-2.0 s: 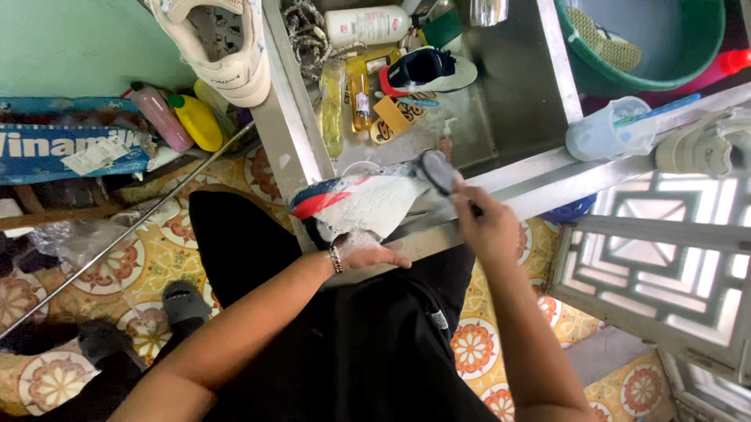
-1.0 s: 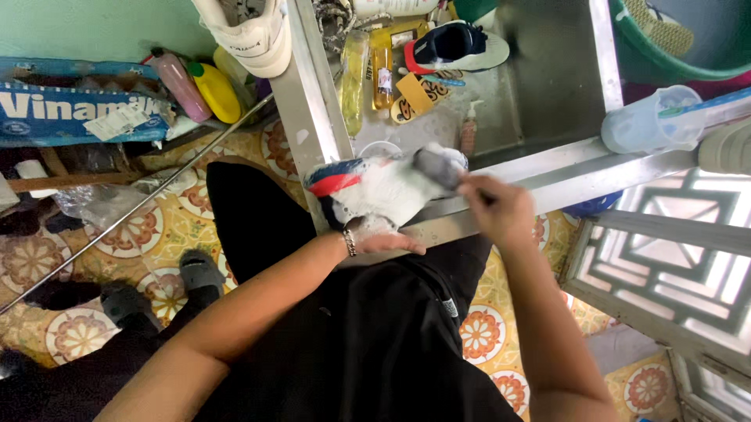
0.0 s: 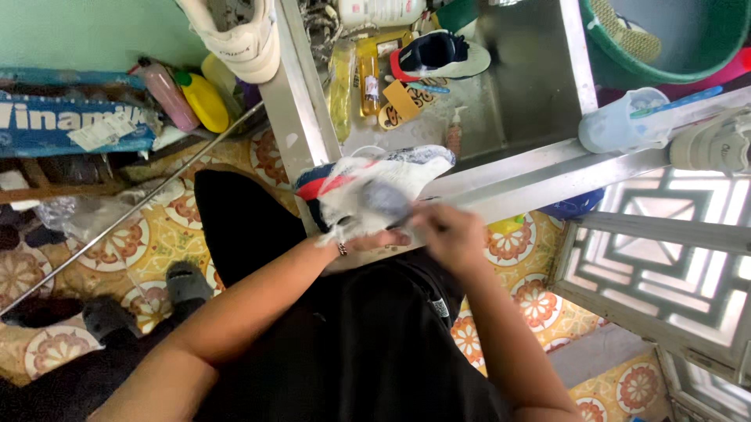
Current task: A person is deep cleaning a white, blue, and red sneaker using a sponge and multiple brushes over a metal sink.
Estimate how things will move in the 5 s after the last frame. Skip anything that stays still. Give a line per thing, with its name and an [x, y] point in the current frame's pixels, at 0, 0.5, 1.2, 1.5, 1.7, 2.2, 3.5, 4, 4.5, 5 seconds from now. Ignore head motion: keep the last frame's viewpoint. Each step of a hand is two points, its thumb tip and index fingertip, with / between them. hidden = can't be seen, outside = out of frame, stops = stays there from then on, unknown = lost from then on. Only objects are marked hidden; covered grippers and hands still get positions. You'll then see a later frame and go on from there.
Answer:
white, blue and red sneaker: [370, 185] [383, 188] [384, 181] [388, 180] [384, 177] [387, 181] [406, 178] [407, 174] stops
black scrub brush: [391, 203] [430, 165] [417, 170] [444, 142] [390, 183] [424, 162] [451, 161] [404, 189] [461, 164] [424, 179]
left hand: [413, 234]/[412, 171] [311, 159]/[385, 151] [312, 152]/[378, 162] [311, 156]/[380, 156] [318, 149]/[382, 149] [337, 150]/[381, 147] [356, 115]/[403, 128] [340, 119]/[412, 129] [328, 113]/[371, 110] [339, 122]/[397, 124]
right hand: [414, 216]/[417, 210] [436, 193]/[440, 192] [427, 197]/[429, 193] [448, 173]/[450, 172] [411, 196]/[419, 190] [441, 183]/[446, 181] [458, 187]/[461, 186] [424, 213]/[430, 207] [460, 195]/[462, 194] [437, 200]/[443, 197]

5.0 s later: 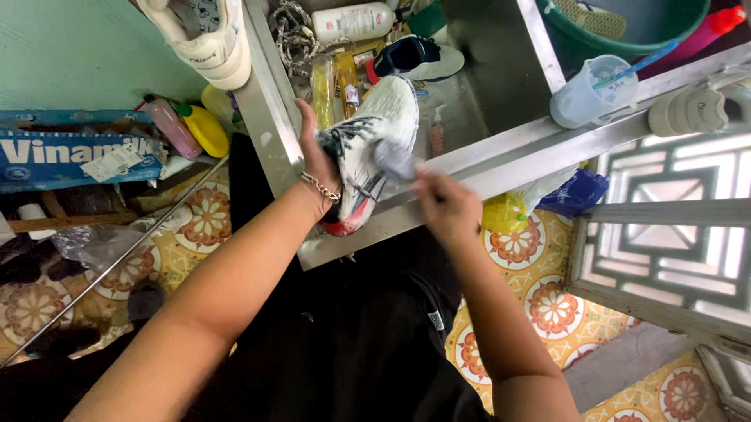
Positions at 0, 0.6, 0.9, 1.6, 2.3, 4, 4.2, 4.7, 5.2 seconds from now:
white, blue and red sneaker: [371, 150] [367, 135] [364, 141] [361, 141] [357, 138] [412, 77] [414, 103] [423, 101] [428, 96]
black scrub brush: [399, 163] [354, 186] [367, 173] [378, 153] [381, 142] hidden hidden hidden hidden
left hand: [298, 102]/[365, 110] [298, 92]/[328, 102] [298, 100]/[351, 108] [289, 96]/[340, 103] [286, 96]/[325, 103] outside [472, 36]/[460, 38] [469, 31]/[455, 30] [466, 42]/[457, 48]
right hand: [414, 183]/[420, 180] [391, 195]/[395, 191] [399, 188]/[401, 186] [405, 175]/[409, 182] [408, 166]/[408, 165] [448, 29]/[421, 49] [456, 51]/[436, 53] [456, 44]/[428, 57] [473, 29]/[438, 42]

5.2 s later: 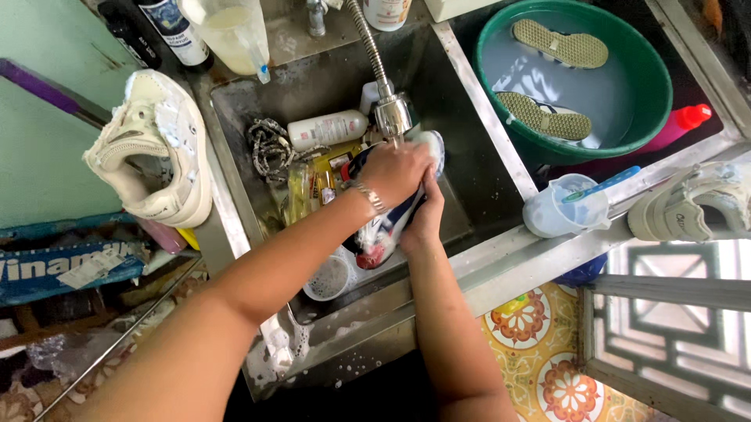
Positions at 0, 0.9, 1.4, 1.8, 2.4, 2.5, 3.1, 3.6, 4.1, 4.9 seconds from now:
white, blue and red sneaker: [393, 213] [382, 207] [383, 208] [394, 194] [411, 175] [414, 173] [407, 168] [404, 165] [405, 163] [368, 198]
left hand: [426, 161]/[419, 166] [363, 252]/[370, 228] [360, 232]/[364, 223] [357, 226]/[363, 189] [374, 177]/[388, 161] [380, 179]/[392, 159] [362, 163]/[359, 127] [343, 146]/[368, 146] [363, 153]/[369, 144] [340, 62]/[340, 40]
right hand: [429, 155]/[398, 163] [425, 161]/[400, 169] [427, 158]/[410, 159] [439, 155]/[419, 159] [418, 139]/[434, 146] [423, 134]/[435, 139] [455, 139]/[440, 135] [452, 128]/[428, 133] [444, 128]/[428, 140] [365, 168]/[386, 163]

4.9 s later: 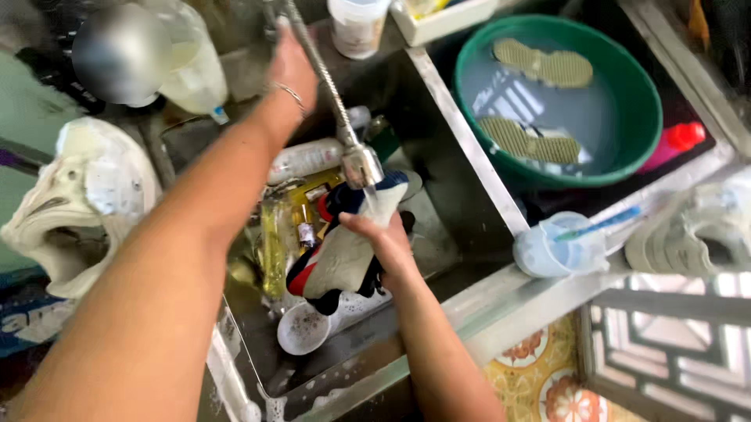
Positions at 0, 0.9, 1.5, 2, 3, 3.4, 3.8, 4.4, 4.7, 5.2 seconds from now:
white, blue and red sneaker: [350, 246] [357, 263] [356, 296] [350, 321] [346, 336] [358, 327] [364, 321] [369, 336] [367, 339] [355, 348]
blue toothbrush: [601, 224] [601, 224] [601, 224] [601, 224] [601, 224] [605, 223] [624, 251] [582, 296] [415, 332] [427, 332]
left hand: [315, 89]/[314, 64] [333, 293]/[314, 255] [331, 352]/[316, 335] [307, 388]/[269, 340] [342, 393]/[337, 342] [348, 377]/[347, 316] [357, 378]/[356, 313] [353, 402]/[364, 316] [354, 408]/[366, 316] [349, 421]/[362, 330]
right hand: [343, 217]/[368, 202] [377, 222]/[369, 212] [412, 264]/[405, 247] [440, 282]/[403, 257] [620, 220]/[671, 226] [609, 205]/[619, 205] [618, 232]/[630, 239] [665, 312]/[643, 322] [460, 330]/[468, 339] [465, 329]/[474, 337]

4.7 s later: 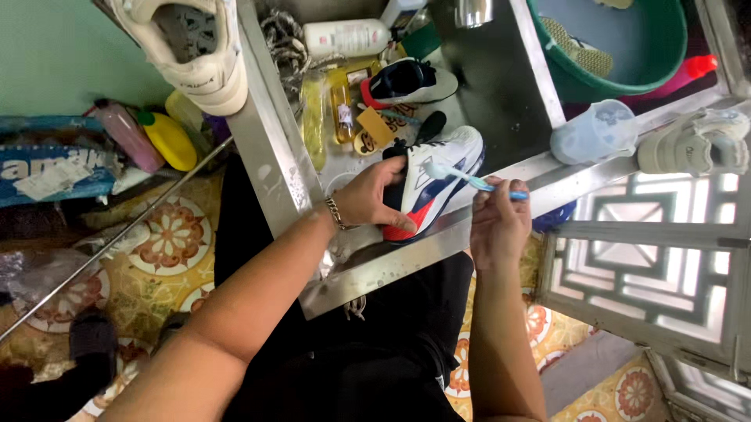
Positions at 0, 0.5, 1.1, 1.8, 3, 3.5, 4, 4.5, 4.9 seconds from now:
white, blue and red sneaker: [432, 179] [428, 180] [434, 178] [435, 181] [430, 180] [416, 196] [378, 203] [380, 207] [389, 208]
blue toothbrush: [472, 179] [475, 187] [463, 197] [487, 185] [464, 200] [548, 172] [626, 132] [674, 153] [476, 200]
left hand: [417, 232]/[429, 164] [420, 234]/[431, 169] [419, 236]/[431, 171] [416, 240]/[427, 171] [401, 251]/[418, 174] [391, 279]/[394, 207] [348, 293]/[347, 236] [342, 297]/[346, 242] [361, 299]/[362, 231]
right hand: [508, 182]/[513, 190] [506, 189]/[512, 195] [487, 187]/[500, 190] [510, 187]/[523, 195] [479, 190]/[497, 195] [574, 181]/[589, 195] [620, 120]/[638, 129] [712, 146]/[708, 162] [508, 199]/[515, 210]

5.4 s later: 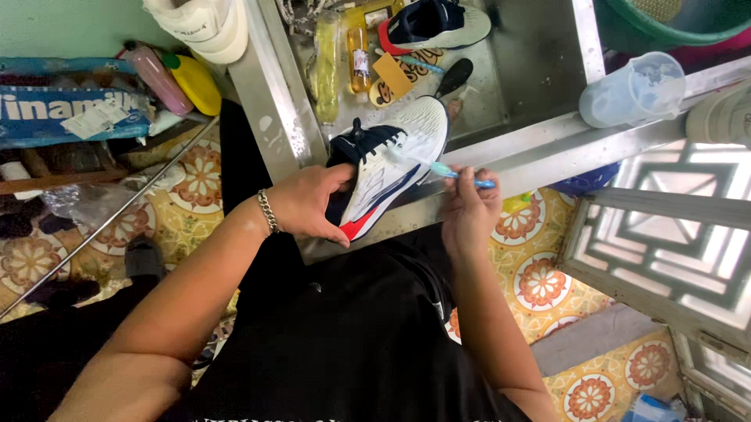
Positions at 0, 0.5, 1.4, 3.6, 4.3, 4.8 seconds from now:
blue toothbrush: [446, 171] [464, 167] [469, 158] [548, 152] [479, 162] [479, 169]
left hand: [350, 247]/[361, 185] [351, 249]/[364, 185] [356, 248]/[366, 185] [382, 178]/[374, 172] [385, 164]/[381, 151] [383, 159]/[373, 153]
right hand: [472, 167]/[481, 176] [486, 168]/[494, 177] [490, 160]/[500, 167] [578, 165]/[586, 177] [496, 173]/[508, 181] [499, 174]/[508, 181]

